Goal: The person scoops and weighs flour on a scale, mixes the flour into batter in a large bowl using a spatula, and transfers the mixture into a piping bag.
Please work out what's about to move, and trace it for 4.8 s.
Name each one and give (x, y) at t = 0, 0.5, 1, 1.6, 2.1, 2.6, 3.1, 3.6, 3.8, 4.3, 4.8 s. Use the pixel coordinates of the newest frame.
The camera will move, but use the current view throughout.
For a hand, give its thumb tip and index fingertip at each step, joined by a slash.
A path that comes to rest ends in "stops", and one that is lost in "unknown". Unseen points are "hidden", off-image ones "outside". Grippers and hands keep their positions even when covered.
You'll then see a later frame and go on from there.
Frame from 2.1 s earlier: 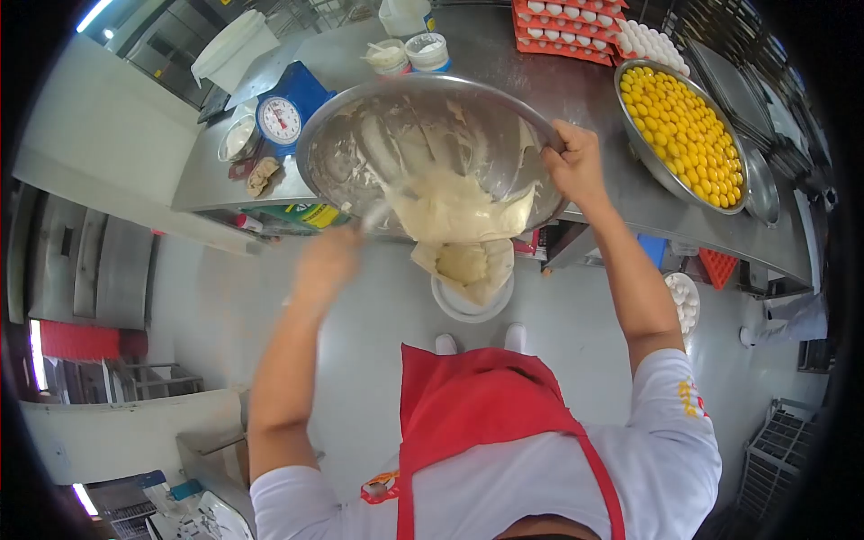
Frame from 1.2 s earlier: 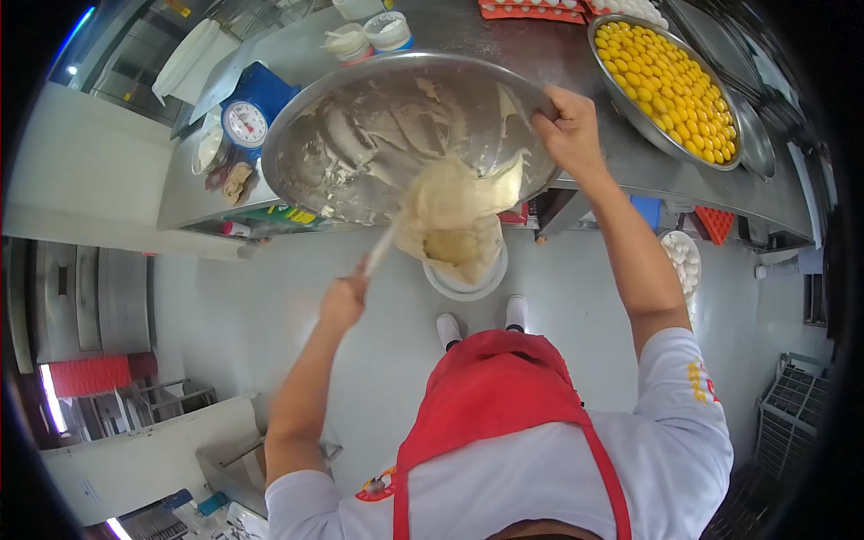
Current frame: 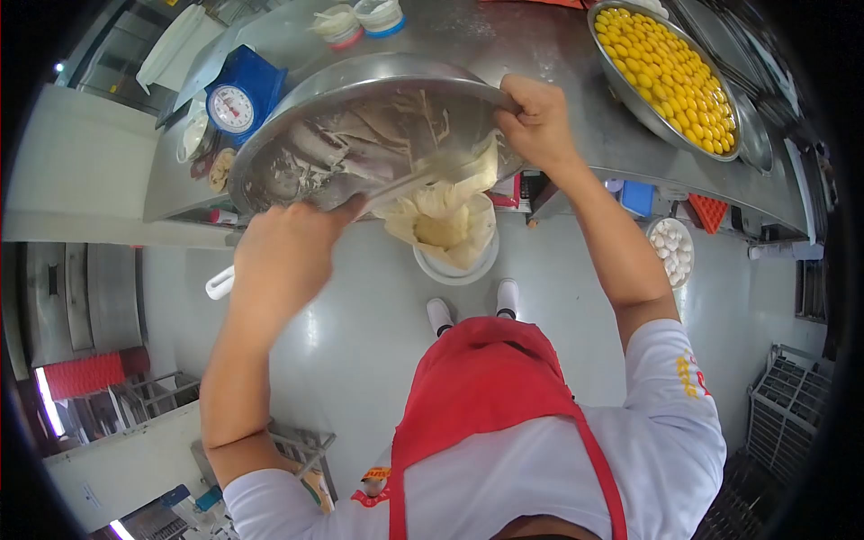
large steel mixing bowl with batter: (378, 139) (370, 156) (390, 129) (416, 100) (413, 98) (407, 105) (403, 115) (401, 96) (420, 95) (461, 89) (464, 68)
long white spatula: (354, 213) (337, 235) (338, 242) (355, 248) (370, 238) (410, 247) (360, 239) (297, 280) (351, 268) (363, 284) (342, 190)
left hand: (327, 235)/(353, 205) (309, 256)/(320, 233) (319, 294)/(318, 268) (351, 297)/(343, 272) (362, 289)/(353, 269) (366, 275)/(389, 249) (319, 262)/(347, 235) (271, 309)/(283, 281) (330, 306)/(329, 289) (344, 318)/(361, 319) (315, 270)/(314, 232)
right hand: (501, 113)/(501, 97) (485, 118)/(501, 108) (522, 97)/(520, 84) (555, 93)/(555, 87) (548, 96)/(550, 88) (537, 94)/(540, 86) (545, 97)/(540, 81) (559, 55)/(550, 23) (560, 51)/(553, 21) (580, 60)/(579, 41) (596, 33)/(593, 44)

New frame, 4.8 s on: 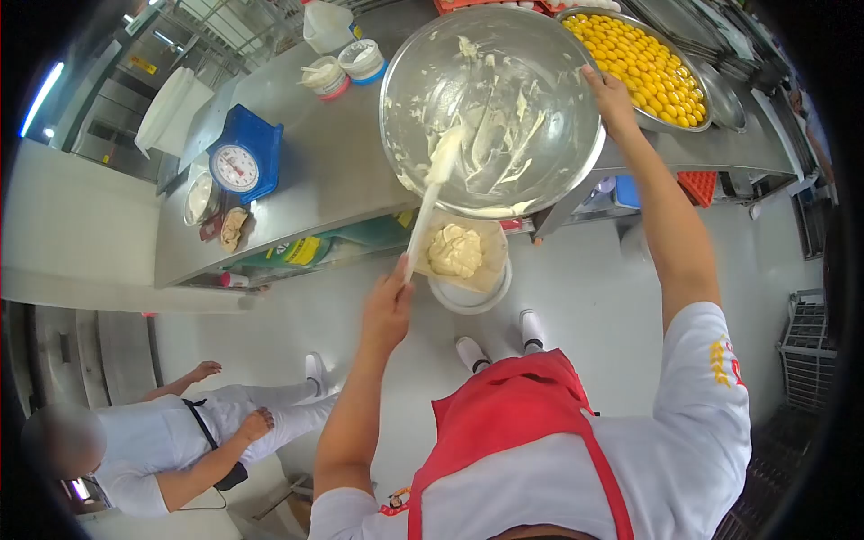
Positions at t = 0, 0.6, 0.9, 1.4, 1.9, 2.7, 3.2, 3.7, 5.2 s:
large steel mixing bowl with batter: (491, 111) (485, 117) (483, 115) (482, 117) (467, 125) (465, 118) (466, 116) (463, 116) (465, 108)
long white spatula: (424, 219) (395, 257) (430, 272) (375, 241) (369, 244) (399, 306) (443, 289) (389, 272) (437, 92)
left hand: (408, 287)/(405, 256) (380, 346)/(375, 315) (413, 331)/(412, 313) (369, 289)/(361, 274) (364, 278)/(359, 269) (422, 361)/(417, 345) (456, 325)/(445, 315) (406, 334)/(418, 315) (516, 203)/(494, 175)
right hand: (586, 69)/(583, 75) (570, 69)/(570, 72) (567, 72)/(568, 80) (569, 77)/(570, 85) (540, 68)/(547, 70) (548, 80)/(548, 89) (561, 80)/(551, 87) (558, 88)/(554, 90) (545, 97)/(544, 91)

